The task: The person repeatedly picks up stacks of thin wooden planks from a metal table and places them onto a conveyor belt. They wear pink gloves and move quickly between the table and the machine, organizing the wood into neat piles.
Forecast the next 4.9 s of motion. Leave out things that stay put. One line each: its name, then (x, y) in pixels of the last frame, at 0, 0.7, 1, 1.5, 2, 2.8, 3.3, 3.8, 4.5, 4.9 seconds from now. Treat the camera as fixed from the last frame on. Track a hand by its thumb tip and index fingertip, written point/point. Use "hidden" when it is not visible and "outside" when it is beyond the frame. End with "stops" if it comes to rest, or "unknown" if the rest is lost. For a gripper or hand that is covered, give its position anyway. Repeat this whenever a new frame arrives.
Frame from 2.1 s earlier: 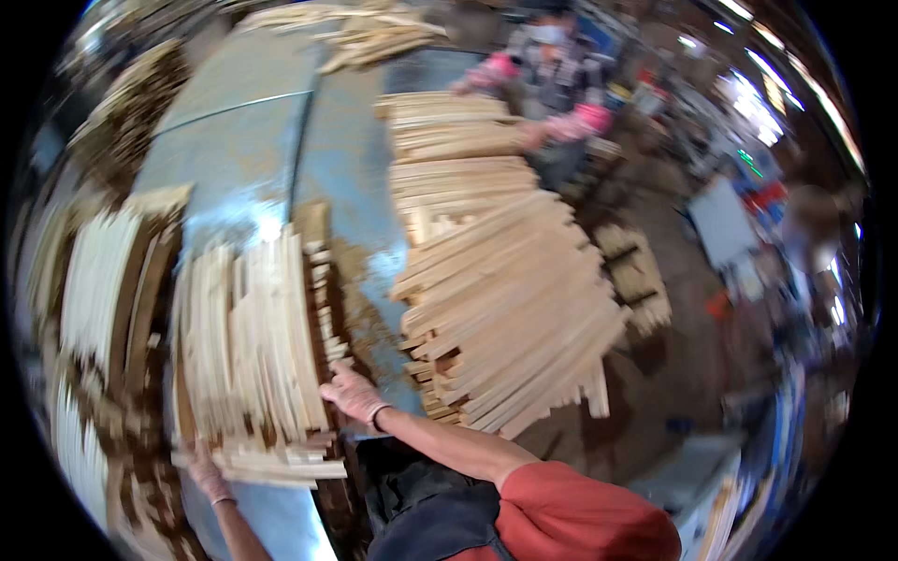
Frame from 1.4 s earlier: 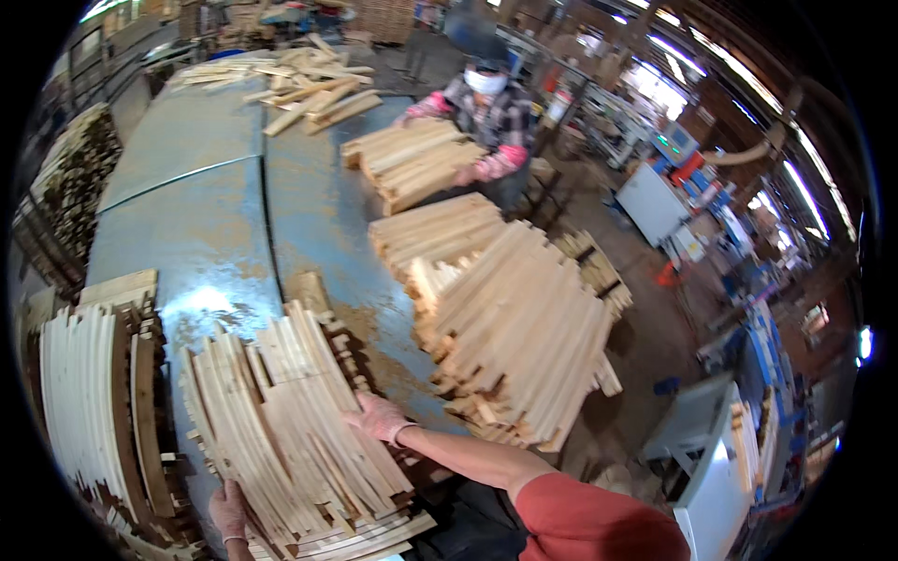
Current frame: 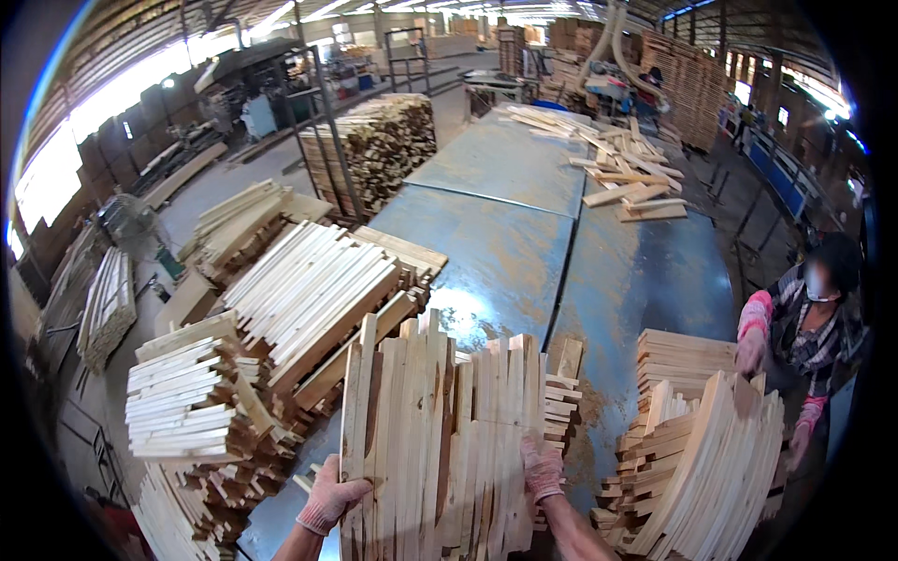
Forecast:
wide bundle of wooden strips: (442, 442) outside hidden hidden hidden hidden hidden hidden hidden hidden
right hand: (524, 441)/(532, 450) (496, 526)/(475, 532) outside unknown

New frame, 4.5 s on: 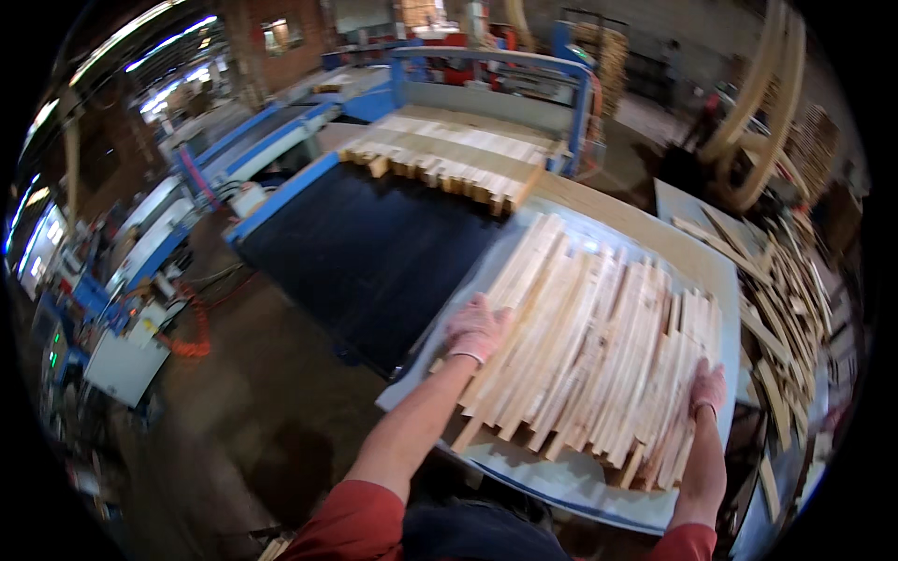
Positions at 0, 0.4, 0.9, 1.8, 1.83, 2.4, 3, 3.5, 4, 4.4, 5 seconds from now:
wide bundle of wooden strips: (606, 362) (606, 364) (597, 354) (606, 347) (595, 354) (567, 364) (561, 360) (585, 352) (605, 349) stops

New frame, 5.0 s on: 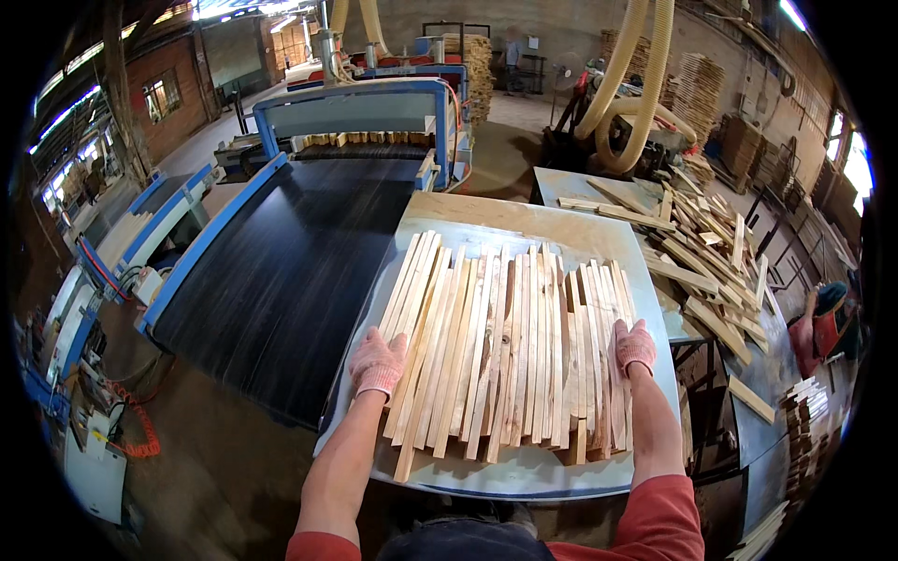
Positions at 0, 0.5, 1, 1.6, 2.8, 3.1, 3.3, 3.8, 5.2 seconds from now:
wide bundle of wooden strips: (526, 353) (525, 350) (508, 343) (488, 335) (358, 317) (410, 333) (575, 426) stops
small bundle of wooden strips: (421, 334) (419, 332) (414, 328) (403, 328) (271, 257) hidden hidden hidden hidden
left hand: (402, 337)/(372, 337) (401, 336)/(372, 339) (404, 340)/(366, 323) (398, 335)/(366, 315) (292, 269)/(279, 256) (437, 309)/(442, 297) (602, 467)/(609, 457) (650, 532)/(648, 524) (749, 502)/(749, 502)
right hand: (622, 322)/(644, 324) (620, 321)/(641, 325) (625, 331)/(634, 338) (627, 347)/(630, 365) (377, 368)/(389, 365) (483, 492)/(480, 488) (582, 553)/(573, 544) outside unknown

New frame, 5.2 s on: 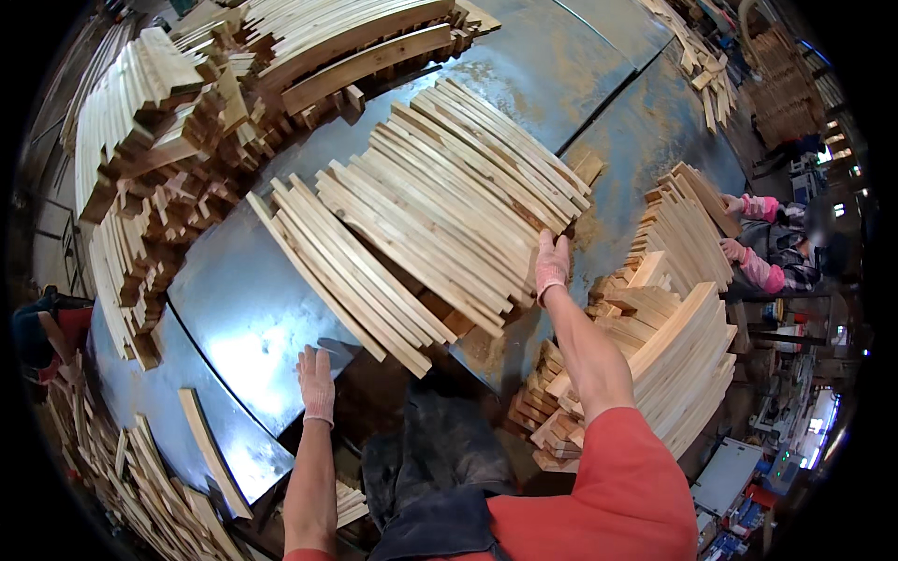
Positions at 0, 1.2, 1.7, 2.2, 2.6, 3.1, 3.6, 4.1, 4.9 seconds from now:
wide bundle of wooden strips: (407, 252) (365, 289) (281, 454) outside outside outside outside outside outside
left hand: (325, 364)/(321, 351) (319, 342)/(312, 328) (294, 526)/(277, 505) outside outside outside outside outside outside
right hand: (545, 232)/(559, 237) (422, 220)/(452, 241) (287, 357)/(323, 344) outside outside outside outside outside outside

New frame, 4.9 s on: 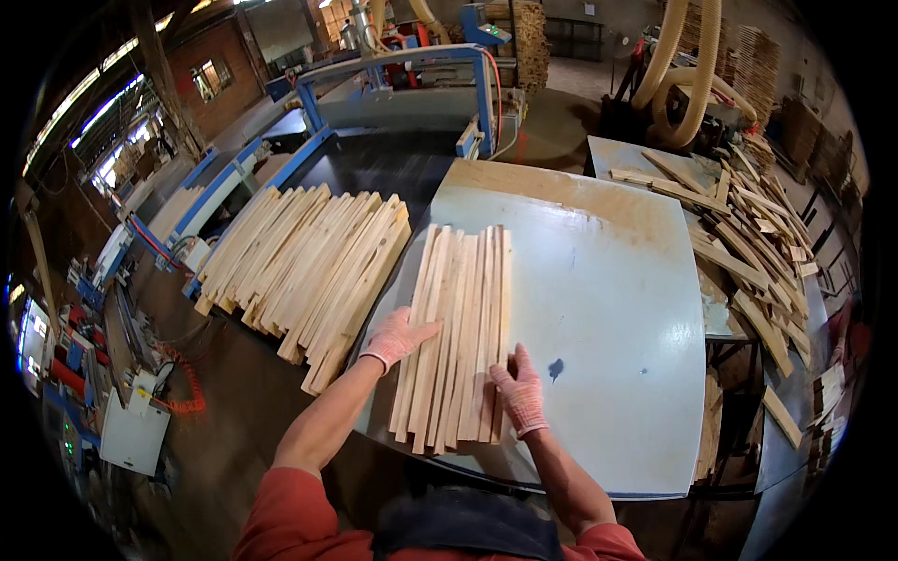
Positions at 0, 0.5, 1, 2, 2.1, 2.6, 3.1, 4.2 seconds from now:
wide bundle of wooden strips: (452, 337) (484, 332) (484, 332) (484, 332) (484, 332) (484, 332) (484, 332) hidden
left hand: (437, 327)/(413, 319) (310, 297)/(308, 286) (206, 264)/(187, 254) (258, 330)/(273, 334) (287, 376)/(305, 385) (439, 528)/(448, 531) outside (721, 545)/(712, 543)
right hand: (492, 366)/(515, 347) (548, 360)/(569, 343) (380, 355)/(410, 341) (364, 337)/(385, 326) (358, 362)/(376, 350) (493, 545)/(511, 522) outside unknown

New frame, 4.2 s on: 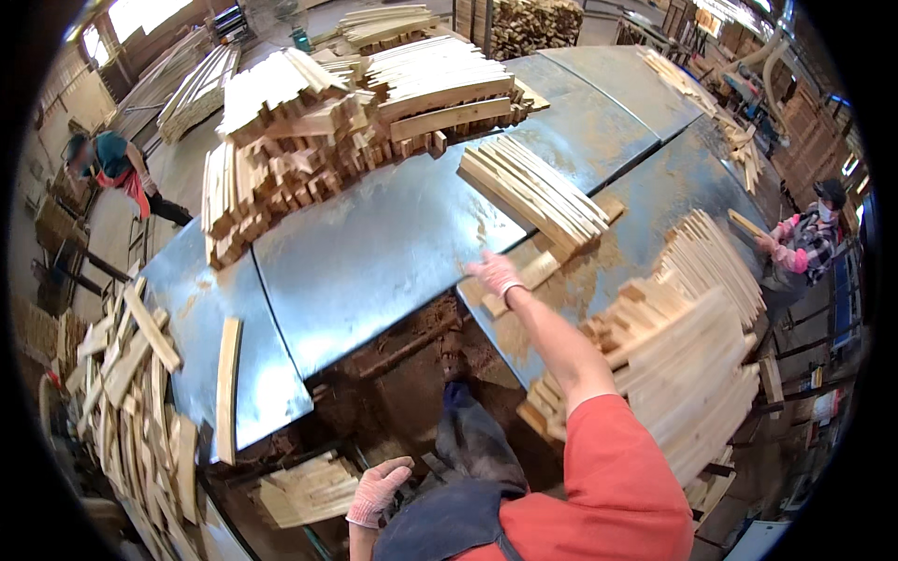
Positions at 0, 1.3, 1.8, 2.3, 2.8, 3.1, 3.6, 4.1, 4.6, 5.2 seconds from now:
narrow bundle of wooden strips: (533, 194) (422, 235) (416, 245) (415, 246) (416, 244) (416, 251) (418, 272) (307, 366) hidden hidden
single wooden plank: (547, 262) (547, 262) (559, 260) (526, 256) (449, 251) (449, 255) (446, 272) hidden hidden outside
left hand: (407, 469)/(410, 461) (390, 267)/(372, 257) (395, 274)/(371, 260) (400, 273)/(371, 258) (397, 275)/(376, 261) (395, 265)/(376, 253) (400, 304)/(373, 276) (337, 440)/(277, 416) unknown
right hand: (468, 268)/(483, 256) (429, 264)/(446, 260) (519, 287)/(555, 294) (495, 293)/(524, 295) (443, 286)/(452, 283) (443, 258)/(454, 264) (455, 277)/(449, 295) (366, 344)/(337, 361) outside outside

